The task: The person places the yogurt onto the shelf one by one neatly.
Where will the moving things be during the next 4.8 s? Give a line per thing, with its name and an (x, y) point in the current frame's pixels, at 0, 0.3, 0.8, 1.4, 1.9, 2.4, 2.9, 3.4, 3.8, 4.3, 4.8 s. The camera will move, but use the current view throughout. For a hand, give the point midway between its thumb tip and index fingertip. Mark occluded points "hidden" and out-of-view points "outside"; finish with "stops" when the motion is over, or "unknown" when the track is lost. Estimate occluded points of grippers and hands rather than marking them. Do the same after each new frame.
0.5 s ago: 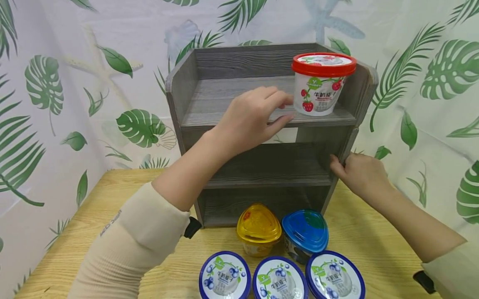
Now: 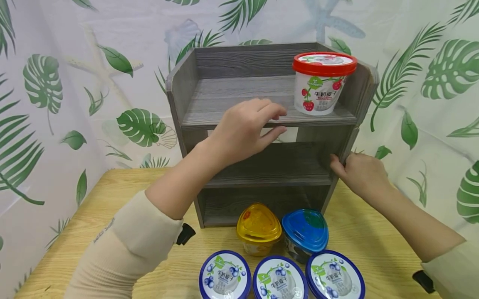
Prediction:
left hand: (289, 126) (288, 138) (286, 146) (281, 165) (281, 176) (277, 190) (274, 203) (265, 218) (254, 228) (242, 249) (228, 264)

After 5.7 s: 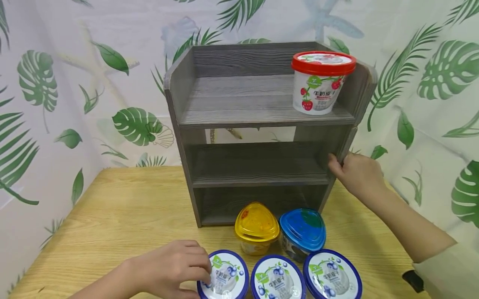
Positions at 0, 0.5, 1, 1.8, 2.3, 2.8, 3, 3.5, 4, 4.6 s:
blueberry yogurt tub with dark blue rim: (223, 277) (224, 276) (225, 275) (224, 275) (221, 273) (219, 268) (219, 265) (222, 263) (224, 257) (229, 243)
left hand: (217, 279) (218, 279) (216, 279) (215, 279) (211, 269) (210, 265) (210, 262) (211, 259) (212, 254) (215, 243)

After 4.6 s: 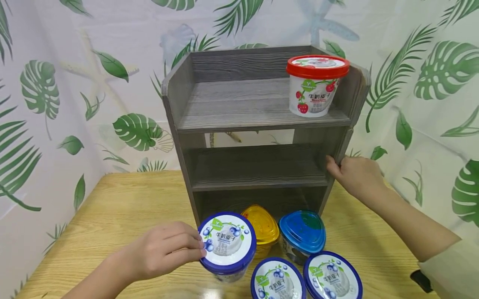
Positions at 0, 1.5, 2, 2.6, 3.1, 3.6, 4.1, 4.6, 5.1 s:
blueberry yogurt tub with dark blue rim: (227, 246) (235, 217) (237, 206) (241, 189) (244, 176) (248, 166) (251, 151) (252, 136) (255, 117)
left hand: (214, 246) (220, 218) (220, 207) (225, 189) (226, 177) (229, 164) (230, 150) (231, 134) (232, 114)

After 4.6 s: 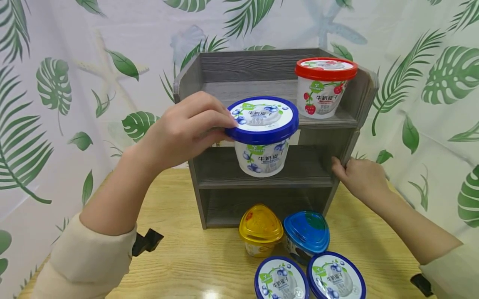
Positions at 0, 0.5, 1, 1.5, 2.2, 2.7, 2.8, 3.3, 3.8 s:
blueberry yogurt tub with dark blue rim: (261, 135) (264, 116) (266, 105) (265, 100) (266, 99) (266, 96) (266, 95) stops
left hand: (240, 133) (242, 113) (245, 100) (248, 95) (251, 91) (251, 87) stops

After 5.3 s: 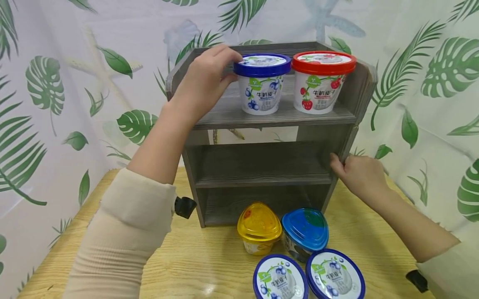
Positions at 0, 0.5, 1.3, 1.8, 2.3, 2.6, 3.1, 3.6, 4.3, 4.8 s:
left hand: (246, 75) (242, 76) (243, 78) (241, 83) (242, 99) (244, 109) (253, 126) (255, 141) (259, 163) (260, 180)

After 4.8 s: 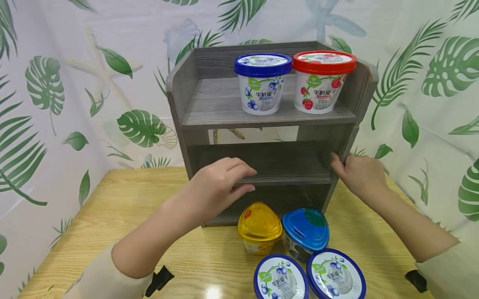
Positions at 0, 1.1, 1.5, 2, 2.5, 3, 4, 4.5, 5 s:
left hand: (261, 180) (257, 214) (260, 223) (265, 239) (269, 256) (269, 266) (273, 292) stops

